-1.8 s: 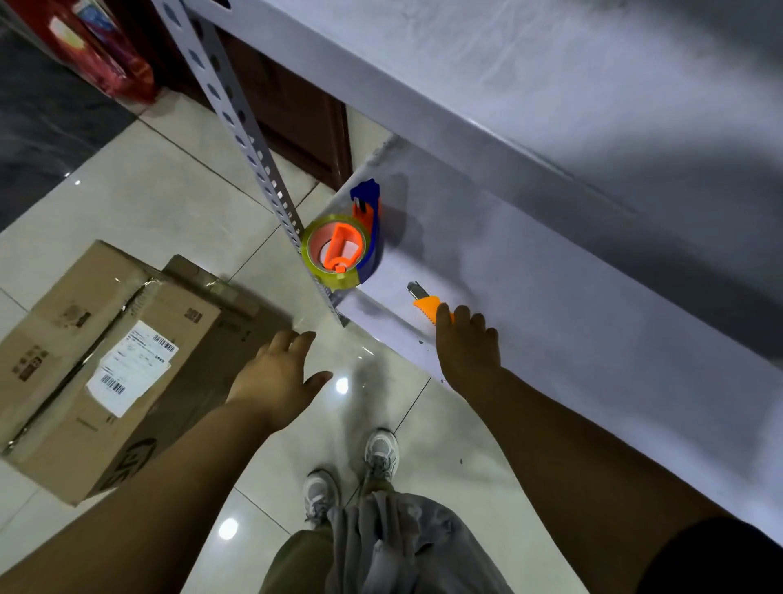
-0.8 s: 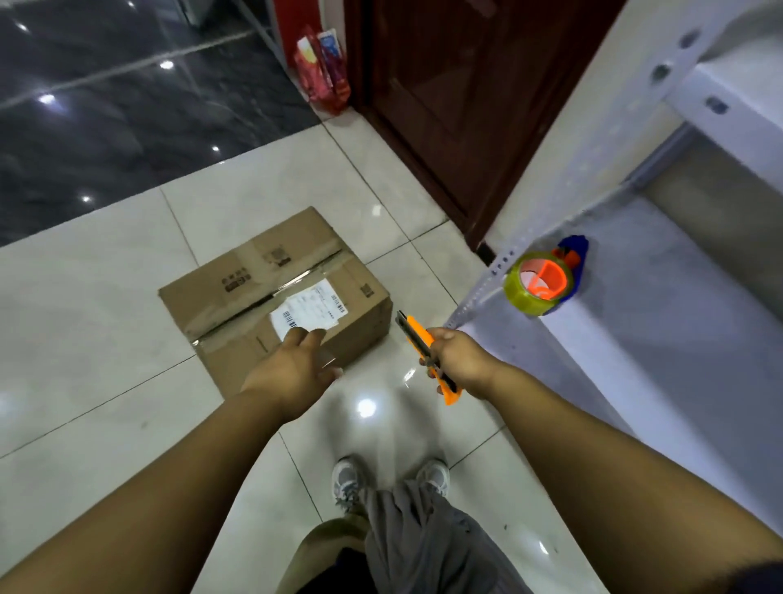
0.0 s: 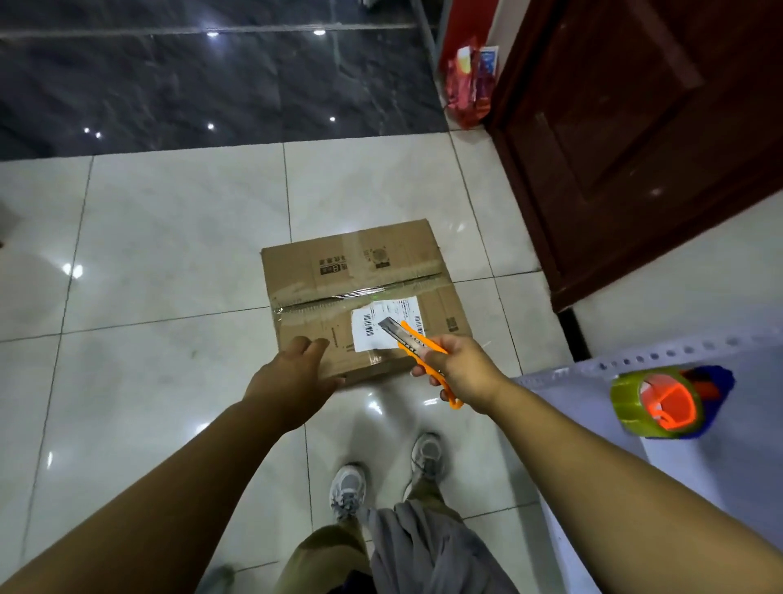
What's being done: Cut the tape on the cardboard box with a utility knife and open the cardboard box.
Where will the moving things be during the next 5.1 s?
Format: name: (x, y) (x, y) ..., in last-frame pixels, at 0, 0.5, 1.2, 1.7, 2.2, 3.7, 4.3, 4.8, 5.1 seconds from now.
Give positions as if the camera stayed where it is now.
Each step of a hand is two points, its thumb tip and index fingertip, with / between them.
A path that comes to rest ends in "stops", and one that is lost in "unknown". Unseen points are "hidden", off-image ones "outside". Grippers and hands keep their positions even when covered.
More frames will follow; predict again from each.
orange utility knife: (421, 355) (425, 309) (363, 301) (342, 292) (316, 301) (407, 284) (431, 282) (411, 295) (385, 306)
cardboard box with white shipping label: (361, 300) (361, 300) (361, 300) (361, 300) (361, 300) (361, 300) (361, 300) (346, 318) (326, 325)
left hand: (344, 371)/(325, 333) (358, 356)/(332, 331) (318, 340)/(295, 320) (306, 325)/(290, 313) (305, 327)/(291, 318) (369, 315)/(361, 311) (383, 318)/(365, 295) (351, 318)/(343, 297) (330, 315)/(326, 296)
right hand: (423, 348)/(416, 350) (417, 302)/(425, 311) (366, 311)/(358, 295) (347, 301)/(334, 284) (320, 305)/(304, 293) (415, 285)/(398, 275) (434, 291)/(431, 277) (410, 303)/(412, 284) (386, 314)/(388, 293)

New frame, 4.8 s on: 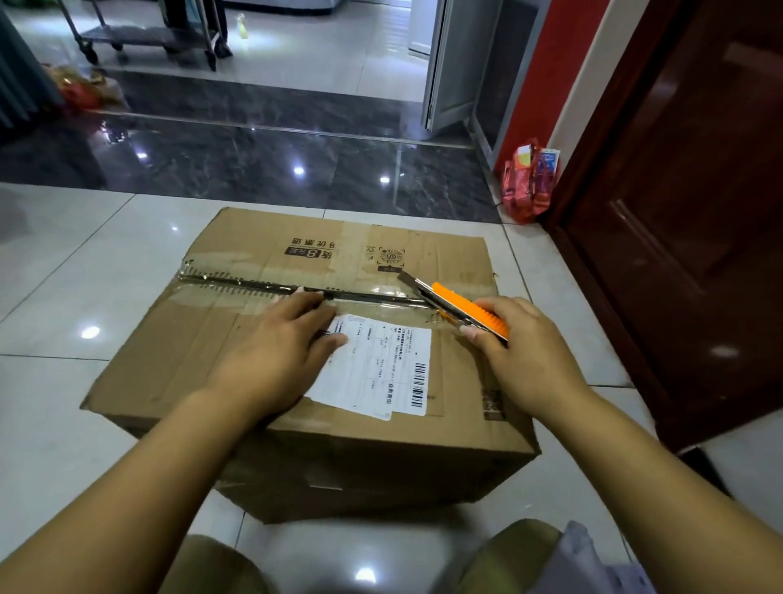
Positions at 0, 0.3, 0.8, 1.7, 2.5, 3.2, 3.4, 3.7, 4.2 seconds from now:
orange utility knife: (462, 309) (408, 317) (400, 293) (404, 291) (509, 322) (536, 344) (543, 344) (535, 352) (510, 354)
cardboard box with white shipping label: (330, 343) (288, 343) (282, 346) (287, 338) (287, 338) (287, 338) (287, 338) (294, 328) (295, 329)
left hand: (337, 331)/(332, 298) (297, 319)/(303, 289) (321, 324)/(314, 299) (320, 315)/(312, 299) (411, 317)/(402, 308) (417, 305)/(396, 279) (417, 305)/(397, 275) (416, 305)/(397, 292) (420, 302)/(401, 292)
right hand: (460, 322)/(465, 291) (408, 331)/(418, 296) (402, 302)/(400, 280) (409, 297)/(409, 288) (519, 333)/(509, 307) (534, 361)/(533, 333) (536, 361)/(538, 332) (528, 362)/(523, 334) (515, 374)/(513, 344)

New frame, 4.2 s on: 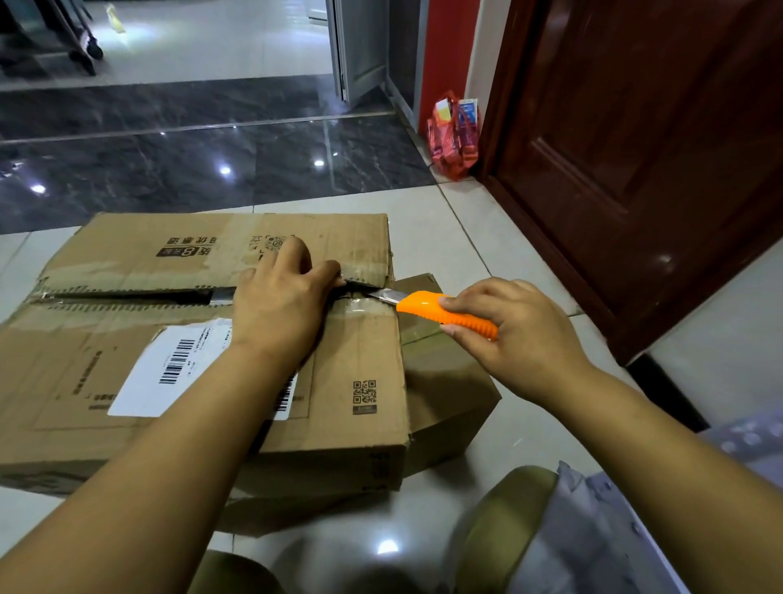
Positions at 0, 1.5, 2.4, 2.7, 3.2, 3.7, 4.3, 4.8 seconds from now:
orange utility knife: (440, 311) (453, 314) (435, 298) (443, 311) (445, 292) (356, 283) (177, 399) (291, 328)
cardboard box with white shipping label: (210, 339) (213, 341) (217, 342) (219, 339) (219, 345) (200, 356) (231, 354) (239, 330)
left hand: (341, 280)/(323, 274) (367, 280)/(351, 290) (367, 281)/(348, 297) (366, 281)/(347, 297) (346, 281)/(342, 285) (224, 312)/(223, 305) (61, 361)/(12, 338) (127, 363)/(77, 350)
right hand: (447, 330)/(443, 300) (473, 293)/(460, 308) (446, 278)/(446, 291) (450, 291)/(471, 328) (450, 288)/(461, 312) (342, 304)/(357, 261) (155, 482)/(197, 370) (300, 361)/(306, 314)

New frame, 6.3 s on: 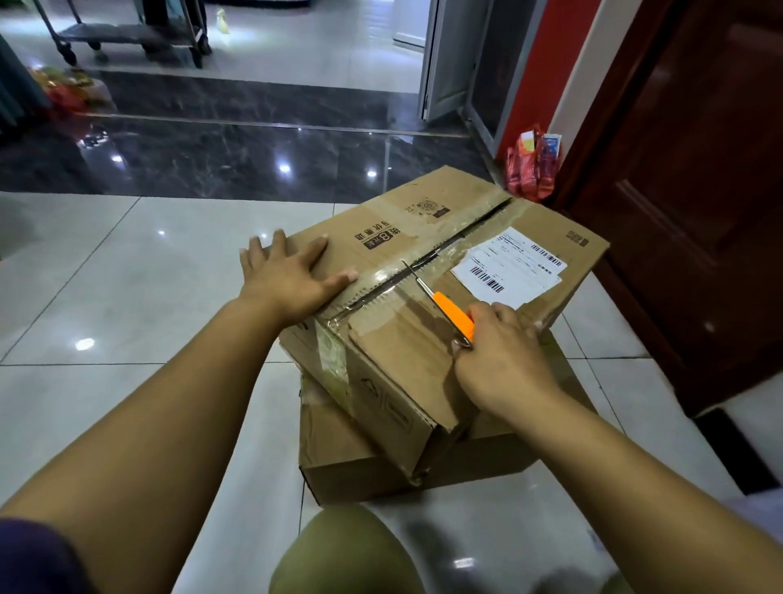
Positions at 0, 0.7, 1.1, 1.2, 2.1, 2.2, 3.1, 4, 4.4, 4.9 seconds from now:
orange utility knife: (450, 312) (495, 313) (565, 345) (587, 352) (615, 330) (615, 331) (620, 332) (681, 447) (652, 468) (642, 482)
cardboard box with white shipping label: (428, 300) (443, 334) (492, 357) (504, 359) (532, 342) (530, 343) (535, 349) (550, 354) (538, 348) (538, 352)
left hand: (356, 270)/(325, 238) (392, 320)/(329, 300) (469, 360)/(392, 337) (490, 369)/(407, 344) (548, 350)/(507, 314) (565, 360)/(540, 312) (593, 428)/(554, 341) (590, 380)/(570, 371) (571, 358)/(563, 365) (572, 359)/(562, 368)
right hand: (460, 339)/(466, 321) (512, 337)/(506, 312) (588, 371)/(570, 340) (610, 377)/(589, 343) (625, 358)/(615, 320) (624, 358)/(616, 320) (628, 356)/(622, 330) (673, 464)/(659, 442) (642, 452)/(629, 468) (625, 458)/(609, 476)

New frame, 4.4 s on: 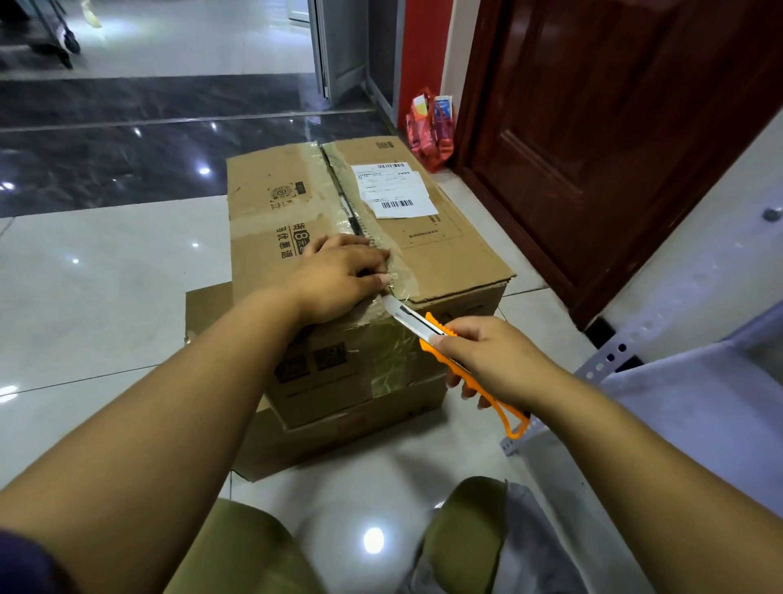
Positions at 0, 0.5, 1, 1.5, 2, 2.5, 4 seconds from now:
orange utility knife: (443, 347) (438, 360) (432, 349) (407, 278) (365, 273) (386, 279) (424, 337)
cardboard box with white shipping label: (357, 272) (356, 274) (356, 273) (356, 261) (311, 277) (350, 274) (346, 278)
left hand: (386, 275)/(384, 283) (385, 275)/(380, 285) (388, 264)/(374, 271) (273, 243)/(285, 233) (171, 309)/(151, 322) (258, 308)/(237, 318) (391, 266)/(391, 264)
right hand: (432, 335)/(428, 352) (420, 343)/(417, 364) (413, 338)/(411, 352) (389, 275)/(395, 287) (350, 277)/(365, 288) (372, 296)/(379, 279) (413, 347)/(420, 314)

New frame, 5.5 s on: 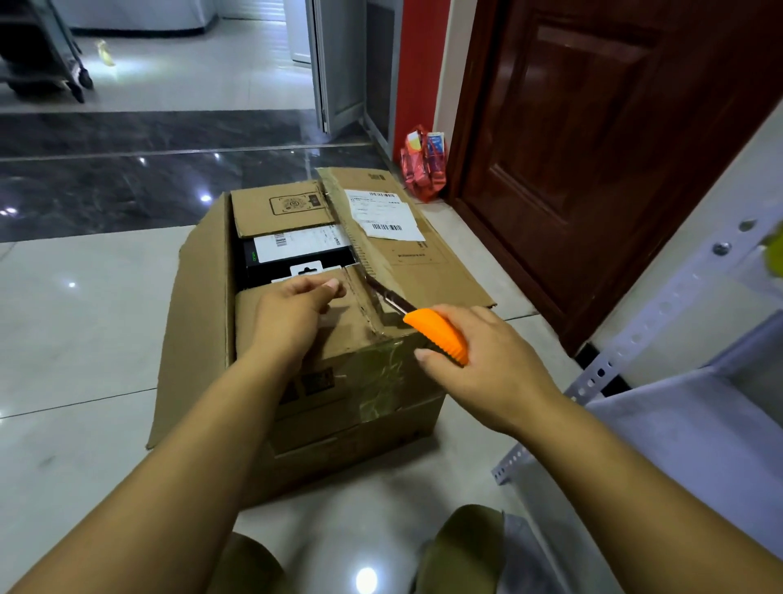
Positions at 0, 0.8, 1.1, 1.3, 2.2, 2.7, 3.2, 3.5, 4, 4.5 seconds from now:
orange utility knife: (431, 328) (431, 238) (482, 227) (482, 263) (491, 249) (466, 183) (442, 322) (431, 334) (408, 333) (409, 328)
cardboard box with white shipping label: (330, 306) (328, 303) (341, 293) (350, 294) (355, 297) (366, 309) (369, 330) (355, 325) (339, 325) (339, 335)
left hand: (329, 282)/(340, 285) (343, 296)/(335, 293) (342, 297)/(335, 287) (339, 292)/(318, 274) (303, 227)/(279, 213) (347, 238)/(327, 267) (388, 389)/(380, 357) (364, 375)/(358, 337) (342, 372)/(340, 353) (349, 395)/(342, 374)
right hand: (408, 342)/(420, 298) (458, 263)/(455, 230) (526, 263)/(521, 235) (506, 282)/(505, 259) (473, 266)/(486, 248) (444, 210)/(442, 165) (447, 362)/(464, 342) (436, 359)/(444, 332) (402, 357)/(415, 326) (390, 363)/(419, 344)

